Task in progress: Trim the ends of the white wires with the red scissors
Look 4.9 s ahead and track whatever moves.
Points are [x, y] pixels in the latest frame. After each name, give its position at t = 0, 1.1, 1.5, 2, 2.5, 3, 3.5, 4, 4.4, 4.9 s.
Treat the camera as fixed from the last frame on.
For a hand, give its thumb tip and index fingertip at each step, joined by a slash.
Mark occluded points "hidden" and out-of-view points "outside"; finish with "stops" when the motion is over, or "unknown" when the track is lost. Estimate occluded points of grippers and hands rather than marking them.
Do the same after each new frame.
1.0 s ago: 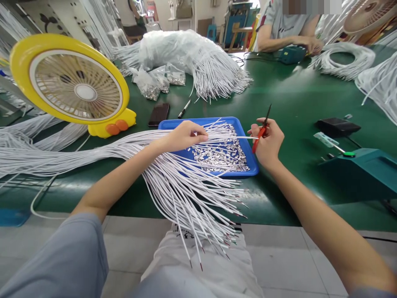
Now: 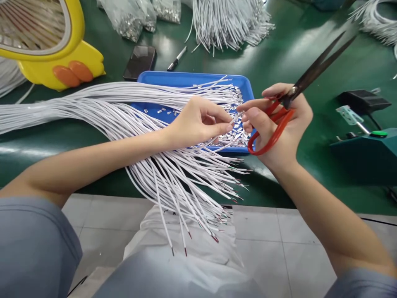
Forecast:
red-handled scissors: [285, 103] [273, 114] [270, 115] [254, 119] [268, 115] [275, 110] [271, 112] [271, 113] [248, 119] [239, 121]
white wire: [231, 124] [227, 118] [227, 116] [225, 107] [226, 110] [231, 124] [232, 124] [232, 116] [225, 107] [224, 109]
left hand: [234, 128]/[233, 131] [247, 123]/[228, 127] [237, 120]/[226, 129] [234, 111]/[228, 116] [235, 112]/[229, 118] [246, 128]/[227, 140] [247, 130]/[228, 139] [248, 121]/[231, 127] [230, 109]/[225, 113] [228, 112]/[226, 114]
right hand: [248, 111]/[261, 96] [246, 111]/[256, 102] [243, 115]/[248, 94] [230, 122]/[235, 103] [241, 115]/[248, 98] [235, 122]/[251, 106] [234, 123]/[253, 108] [242, 113]/[249, 93] [225, 126]/[229, 107] [222, 129]/[222, 111]

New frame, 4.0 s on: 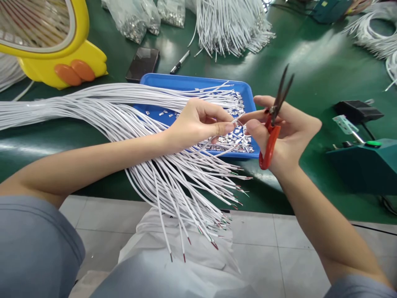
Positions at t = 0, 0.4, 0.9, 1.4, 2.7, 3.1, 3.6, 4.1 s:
red-handled scissors: [273, 122] [249, 125] [241, 127] [241, 129] [277, 120] [281, 116] [281, 119] [271, 116]
white wire: [234, 123] [228, 113] [226, 115] [226, 117] [235, 133] [236, 130] [234, 132] [231, 124]
left hand: [251, 129]/[233, 134] [232, 116]/[228, 119] [230, 118]/[228, 120] [230, 119]/[230, 119] [249, 139]/[233, 145] [242, 137]/[234, 136] [241, 137]/[230, 146] [238, 125]/[228, 130]
right hand: [245, 120]/[252, 101] [226, 132]/[231, 113] [224, 135]/[224, 117] [223, 135]/[221, 122] [240, 135]/[255, 118] [239, 131]/[255, 118] [238, 132]/[258, 118] [237, 124]/[254, 115]

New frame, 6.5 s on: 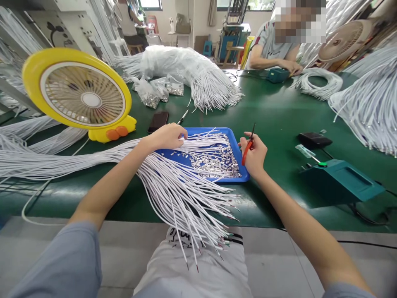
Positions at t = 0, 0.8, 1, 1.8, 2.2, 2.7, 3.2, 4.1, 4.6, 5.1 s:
red-handled scissors: hidden [255, 149] [251, 144] [242, 121] [231, 127] [252, 133] [248, 136] [252, 118] [246, 126] [238, 129]
white wire: [188, 138] [237, 206] [216, 144] [207, 135] [202, 132] [203, 134] [204, 134] [197, 128] [205, 134] [204, 137]
left hand: [182, 141]/[186, 140] [232, 203]/[236, 208] [211, 147]/[216, 154] [213, 143]/[212, 143] [208, 133]/[204, 140] [206, 134]/[207, 143] [207, 136]/[207, 142] [201, 127]/[204, 134] [207, 141]/[209, 140] [209, 141]/[207, 140]

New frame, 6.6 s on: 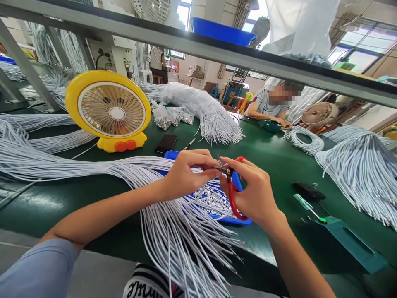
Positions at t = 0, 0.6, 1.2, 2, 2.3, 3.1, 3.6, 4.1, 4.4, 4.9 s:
red-handled scissors: [230, 175] [261, 169] [254, 175] [261, 169] [251, 175] [243, 187] [241, 186] [245, 183] [245, 185] [249, 184]
white wire: [218, 170] [222, 171] [224, 173] [224, 176] [222, 174] [251, 271] hidden hidden hidden hidden
white wire: hidden hidden hidden hidden hidden hidden hidden [199, 175] [198, 174] [220, 183]
left hand: [221, 172]/[227, 169] [230, 177]/[223, 174] [230, 179]/[225, 178] [236, 185]/[220, 179] [235, 182]/[219, 177] [255, 269]/[247, 284] [248, 284]/[253, 295] [190, 177]/[190, 180] [192, 178]/[190, 178] [218, 190]/[210, 196]
right hand: [223, 177]/[217, 160] [235, 165]/[240, 151] [227, 174]/[234, 155] [235, 166]/[239, 154] [223, 174]/[232, 160] [236, 183]/[237, 178] [236, 183]/[236, 178] [238, 181]/[239, 176] [239, 181]/[240, 176] [242, 181]/[243, 176]

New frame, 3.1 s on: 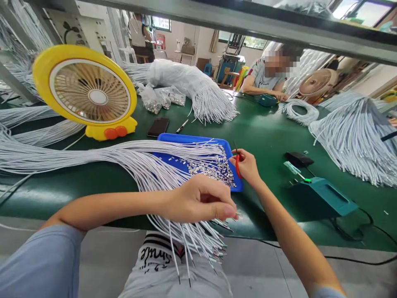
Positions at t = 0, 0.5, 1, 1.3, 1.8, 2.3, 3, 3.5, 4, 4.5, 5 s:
red-handled scissors: [238, 158] [236, 158] [239, 155] [239, 156] [243, 155] [242, 159] [239, 160] [240, 161] [242, 167] stops
white wire: hidden hidden [194, 152] [193, 151] [214, 156] [220, 168] [217, 169] [217, 167] stops
left hand: [238, 214]/[232, 226] [236, 229]/[241, 237] [185, 155]/[186, 158] [187, 155]/[187, 156] [211, 161]/[205, 168] [222, 170]/[219, 176] [218, 174]/[217, 176] [220, 171]/[219, 172] [221, 173]/[218, 174] [223, 175]/[219, 173] [218, 170]/[215, 170]
right hand: [230, 156]/[231, 151] [231, 156]/[231, 151] [233, 154]/[234, 149] [234, 154]/[235, 149] [236, 153]/[237, 148] [227, 159]/[231, 152] [222, 164]/[228, 155] [224, 163]/[229, 156] [225, 167]/[230, 159] [226, 166]/[230, 159] [227, 166]/[232, 161]

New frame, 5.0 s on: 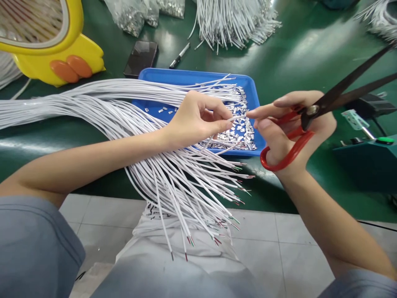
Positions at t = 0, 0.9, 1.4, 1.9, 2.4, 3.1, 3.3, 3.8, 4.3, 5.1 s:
red-handled scissors: [306, 116] [300, 114] [292, 118] [288, 119] [289, 121] [277, 120] [251, 124] [244, 126] [243, 126] [286, 109]
white wire: [233, 119] [234, 116] [232, 122] [231, 121] [232, 121] [231, 110] [230, 109] [232, 114] [231, 116] [237, 119]
left hand: [237, 127]/[231, 127] [245, 123]/[229, 125] [235, 127]/[230, 128] [231, 124]/[223, 128] [233, 126]/[222, 129] [232, 113]/[230, 118] [235, 113]/[230, 116] [237, 116]/[235, 117] [235, 119]/[233, 119] [236, 125]/[234, 127]
right hand: [259, 117]/[275, 105] [252, 118]/[267, 102] [249, 120]/[262, 105] [245, 122]/[258, 108] [245, 124]/[261, 107] [247, 119]/[252, 104] [230, 129]/[235, 111] [228, 131]/[229, 117] [228, 133]/[228, 120] [245, 118]/[257, 97]

